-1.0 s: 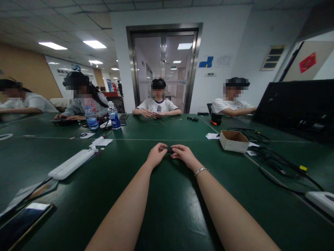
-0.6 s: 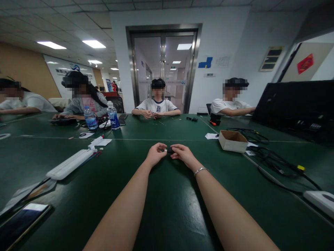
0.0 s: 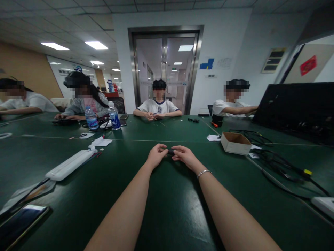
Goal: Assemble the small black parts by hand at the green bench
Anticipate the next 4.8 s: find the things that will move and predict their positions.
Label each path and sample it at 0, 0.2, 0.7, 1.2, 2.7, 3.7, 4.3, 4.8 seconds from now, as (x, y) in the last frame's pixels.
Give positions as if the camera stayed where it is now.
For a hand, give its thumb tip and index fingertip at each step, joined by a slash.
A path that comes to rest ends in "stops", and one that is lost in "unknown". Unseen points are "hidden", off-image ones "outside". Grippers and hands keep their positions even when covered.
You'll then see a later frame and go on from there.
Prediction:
left hand: (168, 150)/(166, 147) (167, 150)/(166, 148) (165, 149)/(167, 150) (165, 149)/(167, 149) (164, 148)/(167, 148) (164, 148)/(167, 148) (167, 149)/(168, 150) (167, 146)/(167, 154)

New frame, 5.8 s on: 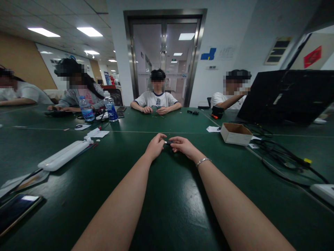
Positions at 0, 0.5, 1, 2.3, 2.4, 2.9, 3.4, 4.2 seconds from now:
left hand: (163, 141)/(166, 138) (165, 139)/(167, 140) (167, 140)/(166, 141) (166, 137)/(165, 149) (166, 136)/(165, 149) (165, 138)/(165, 138) (167, 137)/(165, 141) (172, 140)/(169, 142)

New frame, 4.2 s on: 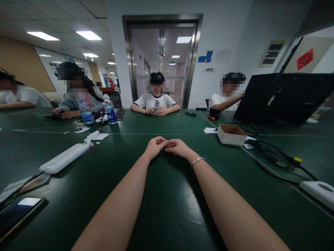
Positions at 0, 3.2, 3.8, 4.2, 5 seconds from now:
left hand: (169, 142)/(167, 143) (162, 143)/(162, 146) (164, 143)/(161, 143) (164, 143)/(160, 142) (161, 139)/(161, 144)

